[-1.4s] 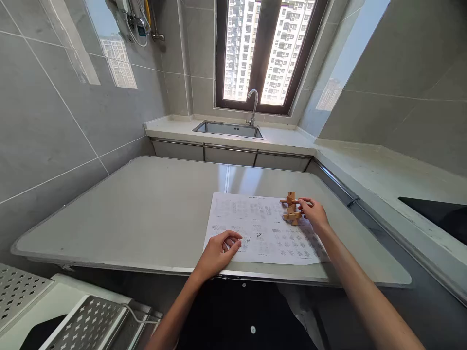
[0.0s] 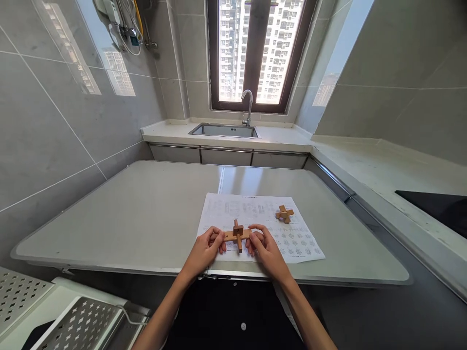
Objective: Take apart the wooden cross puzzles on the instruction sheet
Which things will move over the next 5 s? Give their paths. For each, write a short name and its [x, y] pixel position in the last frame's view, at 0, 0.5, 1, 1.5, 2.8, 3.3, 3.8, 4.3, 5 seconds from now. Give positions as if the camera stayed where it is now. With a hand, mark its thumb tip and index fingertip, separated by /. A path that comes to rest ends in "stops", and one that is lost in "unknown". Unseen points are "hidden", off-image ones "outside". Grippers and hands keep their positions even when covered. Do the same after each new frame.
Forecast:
flat slotted wooden cross puzzle: [238, 235] [236, 238] [236, 237] [232, 243] [230, 244] [230, 244] [226, 239] stops
left hand: [226, 232]/[223, 242] [228, 233]/[221, 244] [227, 233]/[222, 243] [227, 234]/[227, 229] [237, 263]/[232, 231] [236, 266]/[231, 231] [234, 257]/[224, 227] [236, 262]/[227, 227] [235, 261]/[225, 227]
right hand: [251, 233]/[247, 230] [248, 232]/[245, 236] [248, 232]/[245, 237] [244, 238]/[240, 238] [244, 245]/[240, 243] [240, 243]/[238, 245] [236, 246]/[239, 227] [232, 250]/[222, 228] [233, 245]/[224, 231]

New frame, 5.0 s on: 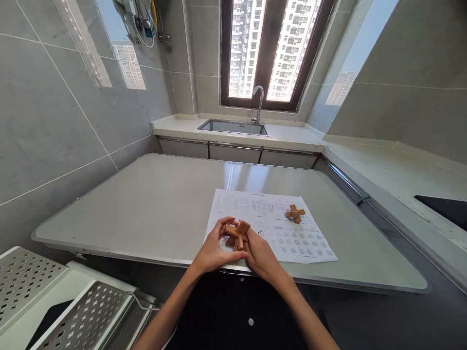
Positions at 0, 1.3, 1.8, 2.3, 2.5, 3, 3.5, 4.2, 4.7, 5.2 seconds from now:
flat slotted wooden cross puzzle: [237, 233] [229, 223] [228, 214] [247, 218] [247, 218] [245, 210] [254, 216] hidden hidden hidden
flat notched wooden slat: hidden [247, 230] [248, 230] [247, 230] [247, 230] [247, 229] [247, 229] [257, 236] [256, 234] [241, 219]
left hand: [246, 255]/[236, 221] [230, 220]/[227, 216] [227, 205]/[232, 210] [247, 209]/[251, 215] [244, 208]/[253, 216] [244, 207]/[249, 207] [243, 212]/[241, 213] [259, 240]/[260, 234] [257, 241]/[264, 221] [250, 226]/[254, 210]
right hand: [243, 239]/[234, 225] [250, 232]/[253, 225] [254, 233]/[254, 215] [243, 225]/[244, 207] [246, 227]/[244, 208] [252, 222]/[248, 207] [257, 216]/[253, 217] [246, 214]/[244, 217] [253, 205]/[250, 208] [256, 204]/[251, 205]

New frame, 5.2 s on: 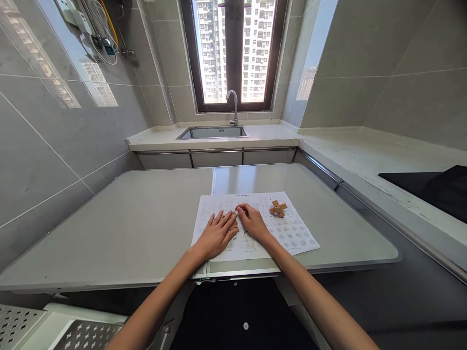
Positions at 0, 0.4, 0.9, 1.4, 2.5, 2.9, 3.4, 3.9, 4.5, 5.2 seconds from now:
flat notched wooden slat: [225, 227] [215, 219] [205, 211] stops
chunky wooden cross puzzle with round mark: [278, 209] [278, 209] [278, 209] [278, 209] [287, 206] [285, 205] [244, 195] [228, 201] stops
left hand: [236, 231]/[239, 214] [222, 211]/[221, 200] [202, 198]/[203, 194] [200, 197]/[198, 194] [198, 193]/[201, 193] [201, 187]/[204, 188] [234, 203]/[233, 192] [230, 204]/[228, 193] [230, 205]/[227, 191] [230, 210]/[227, 194]
right hand: [239, 208]/[236, 210] [238, 209]/[236, 212] [239, 210]/[236, 212] [241, 209]/[238, 214] [287, 207]/[291, 207] [287, 203]/[293, 207] [248, 195]/[250, 196] [228, 204]/[228, 211] [227, 202]/[226, 205] [228, 205]/[229, 205]

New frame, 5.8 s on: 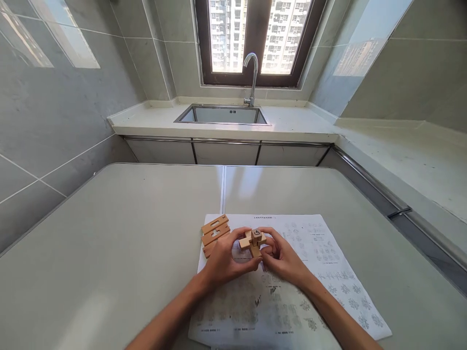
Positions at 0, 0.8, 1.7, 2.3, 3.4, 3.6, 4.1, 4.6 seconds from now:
chunky wooden cross puzzle with round mark: [253, 242] [269, 228] [263, 239] [267, 247] [265, 250] [263, 252] [278, 232] [266, 243]
left hand: [260, 261]/[254, 233] [256, 263]/[254, 238] [255, 248]/[257, 248] [257, 253]/[260, 255] [258, 258]/[259, 259] [257, 256]/[258, 259] [253, 247]/[253, 252] [254, 247]/[253, 249]
right hand: [257, 252]/[255, 235] [271, 226]/[263, 226] [265, 239]/[259, 236] [272, 246]/[264, 249] [268, 252]/[262, 252] [262, 260]/[262, 256] [278, 230]/[276, 232] [266, 243]/[263, 242]

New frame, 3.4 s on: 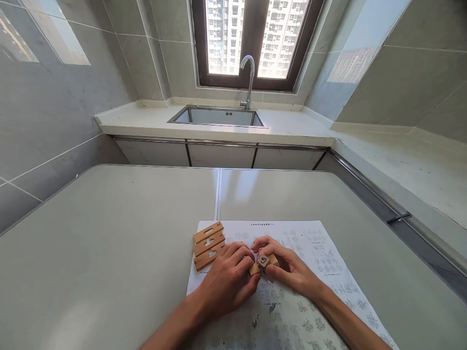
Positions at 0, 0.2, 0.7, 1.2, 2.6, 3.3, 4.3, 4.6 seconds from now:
flat notched wooden slat: [209, 257] [209, 257] [209, 257] [209, 257] [209, 257] [209, 257] [198, 264] [199, 263]
chunky wooden cross puzzle with round mark: [263, 263] [262, 266] [279, 243] [266, 256] [268, 252] [253, 263] [243, 253] [240, 250]
notched wooden block: hidden hidden hidden hidden [242, 266] [242, 265] [227, 255] [223, 252]
notched wooden block: hidden hidden [256, 252] [254, 249] [250, 262] [247, 264] [235, 255] [231, 252]
left hand: [256, 273]/[257, 274] [255, 271]/[256, 273] [250, 260]/[250, 266] [252, 260]/[251, 262] [255, 274]/[256, 247] [258, 273]/[258, 244] [238, 261]/[250, 244] [252, 274]/[265, 271]
right hand: [268, 267]/[261, 266] [261, 276]/[261, 271] [278, 241]/[276, 243] [266, 256]/[262, 254] [263, 254]/[258, 242] [259, 264]/[249, 254] [263, 258]/[256, 257] [262, 261]/[255, 261]

